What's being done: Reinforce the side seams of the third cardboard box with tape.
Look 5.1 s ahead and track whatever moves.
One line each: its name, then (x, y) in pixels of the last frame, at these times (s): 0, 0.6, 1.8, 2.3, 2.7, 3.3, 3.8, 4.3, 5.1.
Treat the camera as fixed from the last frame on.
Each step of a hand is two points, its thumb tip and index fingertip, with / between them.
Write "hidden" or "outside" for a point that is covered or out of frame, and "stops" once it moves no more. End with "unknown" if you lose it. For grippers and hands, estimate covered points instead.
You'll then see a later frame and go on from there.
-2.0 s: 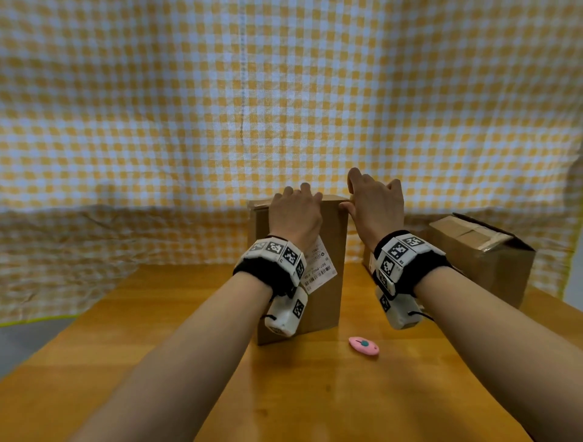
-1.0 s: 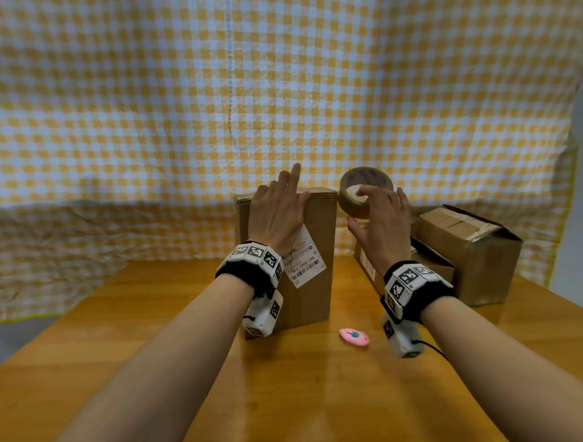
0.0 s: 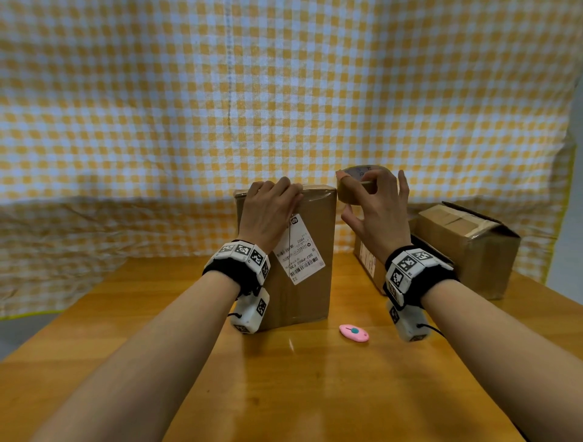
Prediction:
roll of brown packing tape: (363, 185) (363, 186) (365, 187) (372, 190) (373, 192) stops
small pink box cutter: (354, 333) (354, 333) (354, 333) (354, 333) (354, 333) (354, 333) (355, 335) (377, 242) (359, 187)
left hand: (297, 193)/(297, 188) (290, 206)/(308, 184) (337, 188)/(332, 192) (341, 190)/(339, 187) (339, 194)/(333, 195) (355, 206)/(354, 182) (352, 207)/(352, 184) (357, 208)/(354, 185) (355, 202)/(352, 186)
right hand: (347, 203)/(346, 172) (344, 196)/(388, 161) (347, 193)/(390, 168) (354, 197)/(393, 171) (354, 199)/(394, 172) (403, 195)/(410, 190) (352, 338)/(350, 323) (374, 244)/(361, 248) (357, 186)/(364, 180)

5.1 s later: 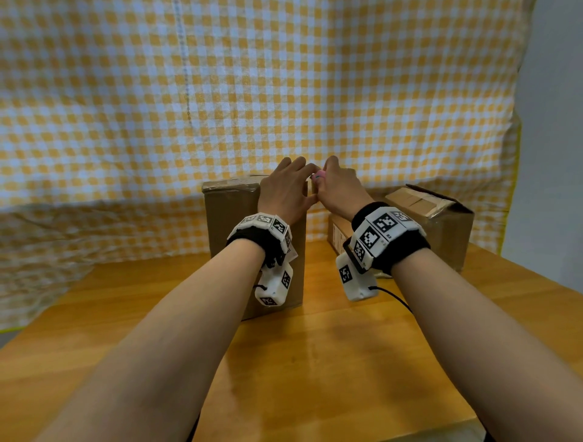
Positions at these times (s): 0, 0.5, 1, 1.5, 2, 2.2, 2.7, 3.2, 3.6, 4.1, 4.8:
roll of brown packing tape: (333, 183) (332, 182) (333, 181) (331, 182) (328, 182) (327, 183) (330, 185) (332, 186) (332, 186) (335, 190) (342, 196)
small pink box cutter: (319, 176) (314, 174) hidden hidden hidden (326, 187) (330, 324) (324, 319) stops
left hand: (319, 191)/(315, 175) (310, 184)/(312, 172) (310, 185)/(311, 175) (316, 189)/(315, 173) (319, 191)/(316, 172) (319, 194)/(314, 171) (320, 196)/(315, 172) (321, 196)/(315, 172) (319, 200)/(315, 169) (309, 177)/(300, 172) (311, 181)/(300, 181)
right hand: (318, 175)/(326, 168) (318, 177)/(325, 155) (316, 177)/(317, 161) (320, 178)/(319, 168) (322, 177)/(324, 173) (325, 185)/(331, 184) (334, 323)/(327, 319) (357, 183)/(363, 190) (317, 179)/(340, 170) (322, 181)/(343, 179) (327, 183)/(352, 187)

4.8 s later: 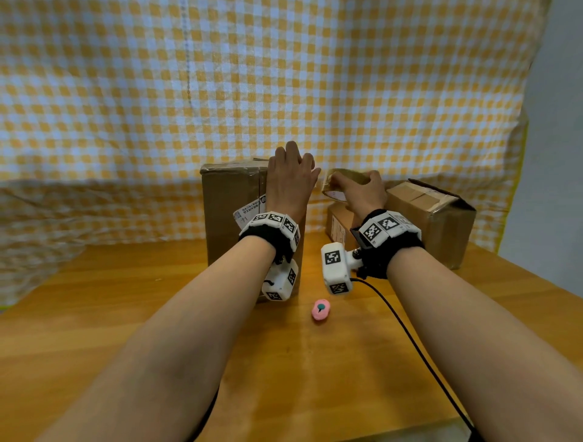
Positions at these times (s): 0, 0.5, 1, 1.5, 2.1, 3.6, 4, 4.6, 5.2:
tall cardboard box with shipping label: (253, 231) (250, 232) (247, 233) (246, 233) (239, 234) (240, 238) (243, 237) (243, 234) (239, 243)
roll of brown packing tape: (345, 185) (343, 235) (342, 278) (337, 282) (337, 282) (337, 282) (337, 282) (340, 279) (315, 259)
left hand: (314, 169)/(302, 168) (308, 178)/(303, 160) (301, 178)/(296, 169) (305, 163)/(295, 163) (296, 158)/(281, 166) (230, 167)/(224, 166) (230, 166)/(213, 174) (230, 168)/(218, 159) (270, 225)/(266, 214)
right hand: (330, 171)/(355, 177) (323, 238)/(344, 239) (331, 293)/(351, 277) (305, 235)/(308, 243) (290, 239)/(294, 267) (240, 177)/(245, 159) (267, 164)/(251, 158) (345, 278)/(346, 276) (314, 267)/(317, 265)

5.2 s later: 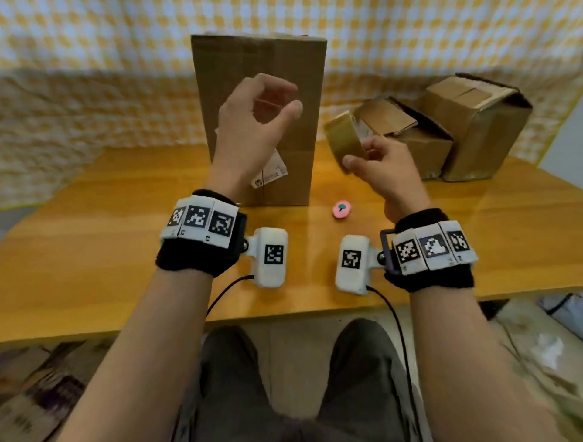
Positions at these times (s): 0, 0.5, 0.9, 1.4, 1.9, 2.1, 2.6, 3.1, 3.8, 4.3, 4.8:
roll of brown packing tape: (347, 141) (297, 213) (300, 224) (304, 223) (299, 229) (300, 230) (314, 232) (313, 235) (310, 229) stops
left hand: (298, 104)/(293, 93) (311, 222)/(291, 176) (310, 225)/(297, 194) (310, 224)/(299, 195) (288, 204)/(287, 206) (280, 205)/(283, 208) (274, 210)/(282, 218) (285, 213)/(275, 213) (276, 215)/(267, 216) (272, 212)/(261, 209) (284, 215)/(264, 195)
right hand: (341, 161)/(345, 157) (309, 236)/(308, 229) (308, 239)/(306, 231) (308, 241)/(307, 229) (306, 248)/(304, 234) (306, 241)/(305, 235) (308, 218)/(326, 232) (312, 228)/(325, 235) (303, 216)/(328, 231) (301, 215)/(327, 230) (315, 244)/(320, 232)

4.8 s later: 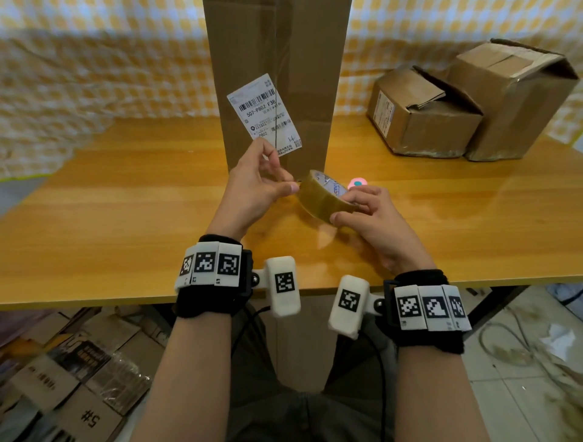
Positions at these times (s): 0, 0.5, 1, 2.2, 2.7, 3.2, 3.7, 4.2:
roll of brown packing tape: (326, 197) (326, 131) outside outside (341, 47) (333, 35) (337, 29) (332, 48)
left hand: (297, 187)/(277, 165) (279, 103)/(256, 75) outside outside outside outside outside outside
right hand: (329, 219)/(335, 206) (336, 127)/(345, 126) outside outside outside outside outside outside

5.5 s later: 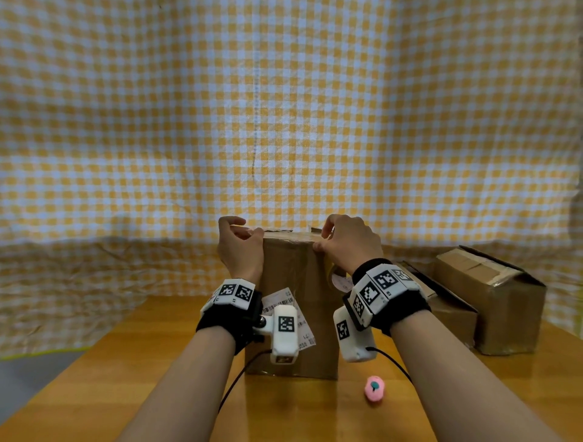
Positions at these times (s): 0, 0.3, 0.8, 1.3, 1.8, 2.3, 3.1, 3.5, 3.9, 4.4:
roll of brown packing tape: (343, 274) (344, 274) (346, 274) (350, 271) (349, 259) (351, 266) (353, 270) (339, 264) (328, 259) (329, 259)
left hand: (258, 227)/(244, 220) (261, 227)/(244, 217) (259, 233)/(262, 229) (261, 238)/(261, 226) (325, 249)/(322, 231) (333, 272)/(333, 245) (340, 278)/(327, 249) (340, 259)/(325, 231) (330, 253)/(329, 230) (335, 262)/(332, 237)
right hand: (313, 241)/(324, 235) (314, 241)/(325, 236) (318, 243)/(327, 238) (320, 231)/(327, 232) (364, 209)/(351, 215) (375, 226)/(359, 232) (384, 232)/(368, 242) (352, 250)/(338, 251) (331, 277)/(325, 261) (328, 283)/(325, 266)

